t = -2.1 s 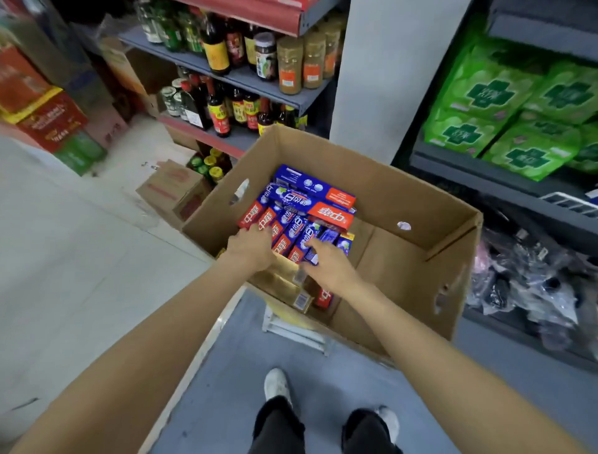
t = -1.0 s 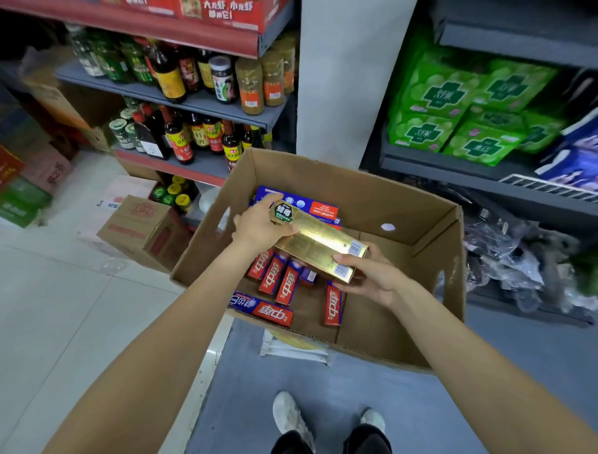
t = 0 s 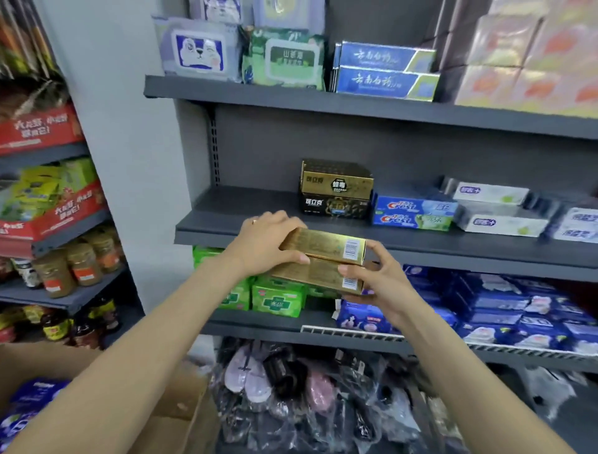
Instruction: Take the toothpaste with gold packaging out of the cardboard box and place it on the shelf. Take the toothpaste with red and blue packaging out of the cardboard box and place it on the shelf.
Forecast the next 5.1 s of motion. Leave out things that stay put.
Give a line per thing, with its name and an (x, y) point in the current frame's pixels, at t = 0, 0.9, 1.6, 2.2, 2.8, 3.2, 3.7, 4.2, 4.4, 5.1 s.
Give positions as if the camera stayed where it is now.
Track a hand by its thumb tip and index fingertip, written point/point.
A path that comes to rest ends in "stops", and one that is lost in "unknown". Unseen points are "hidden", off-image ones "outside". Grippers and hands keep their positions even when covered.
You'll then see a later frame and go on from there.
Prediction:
gold toothpaste box: (322, 245) (347, 204) (349, 207) (339, 209) stops
gold toothpaste box: (318, 274) (397, 188) (375, 178) (342, 177) (342, 185) (340, 188) (335, 189) (341, 189) stops
left hand: (312, 254)/(308, 223) (348, 196)/(345, 183) (333, 199)/(310, 183) (316, 172)/(307, 169) (318, 180)/(312, 180) (316, 184)/(303, 172) (321, 190)/(319, 166) (309, 190)/(313, 184) (285, 227)/(286, 227) (2, 431)/(7, 426)
right hand: (337, 268)/(347, 246) (431, 180)/(428, 183) (406, 171)/(405, 177) (366, 170)/(370, 168) (360, 185)/(374, 169) (358, 189)/(370, 176) (347, 198)/(351, 171) (335, 204)/(335, 184) (307, 236)/(300, 215) (56, 435)/(59, 421)

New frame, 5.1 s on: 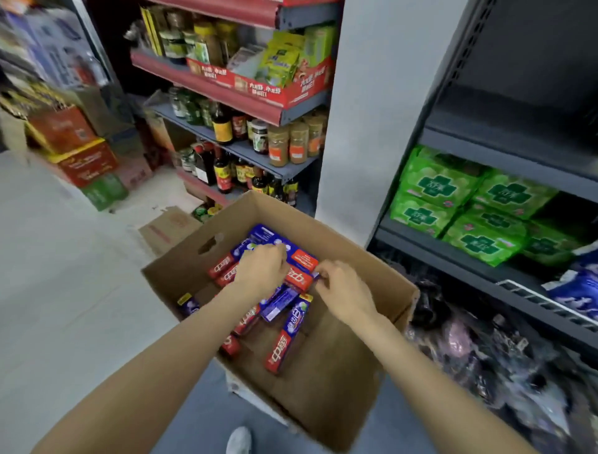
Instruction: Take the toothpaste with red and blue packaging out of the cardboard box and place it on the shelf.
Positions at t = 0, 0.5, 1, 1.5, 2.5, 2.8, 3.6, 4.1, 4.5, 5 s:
red and blue toothpaste box: (285, 246) (285, 246) (288, 257) (318, 267) outside outside (547, 35) (532, 62) (522, 77) (523, 73)
red and blue toothpaste box: (293, 274) (283, 268) (278, 281) (279, 259) (563, 113) (539, 66) (495, 49) (506, 49) (512, 48) (549, 38)
left hand: (283, 257)/(280, 254) (257, 269)/(271, 246) (256, 280)/(269, 254) (283, 263)/(273, 262) (557, 146)/(540, 132) (542, 89)/(500, 81) (503, 56)/(467, 62) (513, 56)/(476, 60) (507, 66)/(480, 56) (519, 63)/(519, 25)
right hand: (319, 278)/(315, 268) (297, 260)/(305, 249) (299, 278)/(307, 257) (330, 287)/(318, 274) outside outside (558, 23)/(586, 4) (548, 69)/(586, 41) (550, 70)/(556, 65) (559, 42)/(563, 39)

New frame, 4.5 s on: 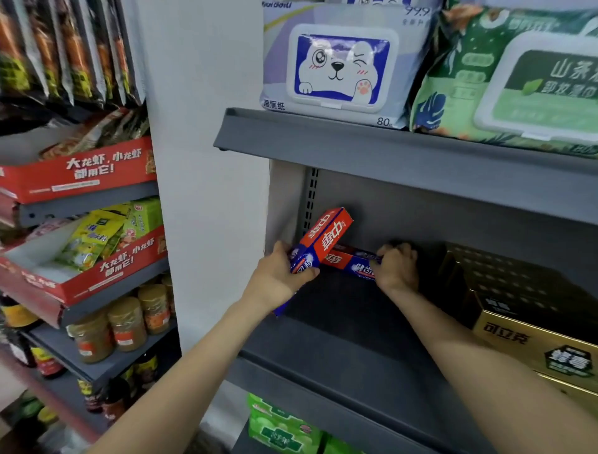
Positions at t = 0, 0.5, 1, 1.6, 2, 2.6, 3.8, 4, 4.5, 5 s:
red and blue toothpaste box: (313, 253) (350, 241) (367, 250) (347, 271) stops
left hand: (318, 267)/(293, 250) (333, 259)/(324, 222) (327, 243)/(316, 215) (314, 267)/(310, 245) (318, 260)/(313, 243) (290, 365)/(288, 351) outside outside outside outside
right hand: (376, 255)/(383, 248) (363, 243)/(372, 233) (357, 220)/(358, 207) (331, 278)/(332, 242) (342, 272)/(340, 243) (321, 389)/(304, 385) outside outside outside outside

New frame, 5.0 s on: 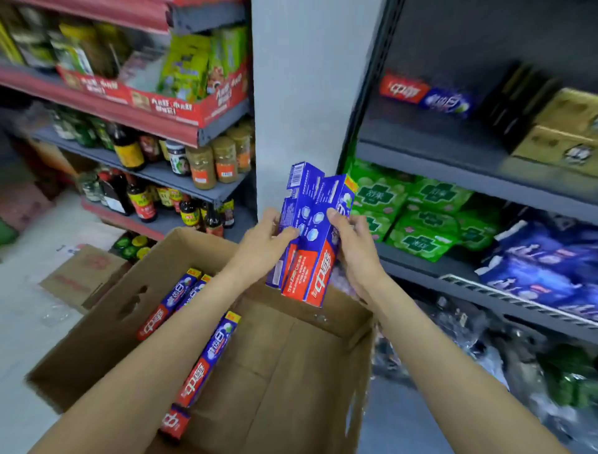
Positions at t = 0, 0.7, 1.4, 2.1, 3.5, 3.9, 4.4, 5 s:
red and blue toothpaste box: (321, 242) (488, 121) (447, 51) (424, 76) (416, 101) stops
red and blue toothpaste box: (292, 223) (452, 108) (412, 58) (398, 69) (420, 103) (414, 111) (426, 109) (426, 109)
left hand: (300, 225)/(286, 229) (468, 91)/(446, 99) (422, 45)/(405, 45) (407, 55)/(387, 56) (393, 109)/(403, 77) (397, 101)/(404, 80) (428, 124)/(427, 110) (318, 291)/(310, 289)
right hand: (325, 211)/(336, 222) (519, 98)/(505, 89) (454, 50)/(468, 32) (440, 70)/(468, 42) (442, 97)/(444, 87) (440, 108)/(442, 95) (465, 136)/(447, 125) (354, 294)/(336, 295)

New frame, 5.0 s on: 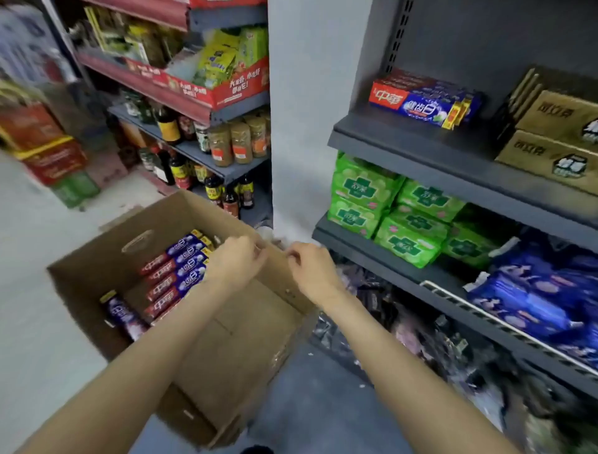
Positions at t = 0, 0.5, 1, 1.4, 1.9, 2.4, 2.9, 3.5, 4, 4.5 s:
red and blue toothpaste box: (183, 279) (183, 279) (192, 273) (192, 259) (245, 202) (401, 116) (428, 55) (448, 61) (447, 42) (447, 42)
red and blue toothpaste box: hidden (182, 295) (180, 304) (206, 289) (268, 238) (469, 154) (491, 62) (485, 48) (441, 68) (432, 76)
left hand: (264, 246)/(262, 245) (175, 281)/(179, 275) (185, 288)/(182, 278) (187, 271)/(184, 258) (240, 207)/(230, 203) (390, 115)/(370, 120) (410, 59)/(396, 63) (442, 59)/(448, 42) (399, 38)/(398, 48) (415, 58)/(408, 47)
right hand: (293, 255)/(281, 255) (211, 287)/(215, 270) (201, 295)/(201, 282) (225, 289)/(231, 272) (277, 240)/(296, 232) (492, 152)/(500, 167) (520, 55)/(526, 67) (509, 35)/(514, 49) (470, 51)/(478, 50) (453, 66)/(455, 54)

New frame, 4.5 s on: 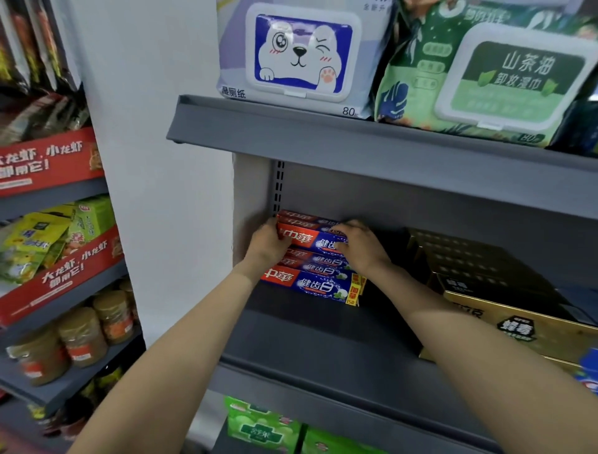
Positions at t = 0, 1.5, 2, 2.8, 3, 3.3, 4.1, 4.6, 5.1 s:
red and blue toothpaste box: outside outside outside outside outside outside (315, 290) (324, 248) (323, 247)
red and blue toothpaste box: outside outside outside outside outside outside (425, 312) (382, 268) (337, 283)
left hand: (292, 234)/(283, 219) outside outside outside outside outside (304, 288)/(304, 261) (313, 248)/(326, 226) (266, 243)/(257, 241)
right hand: (334, 241)/(332, 226) outside outside outside outside outside (450, 340)/(459, 314) (401, 288)/(408, 271) (358, 292)/(364, 268)

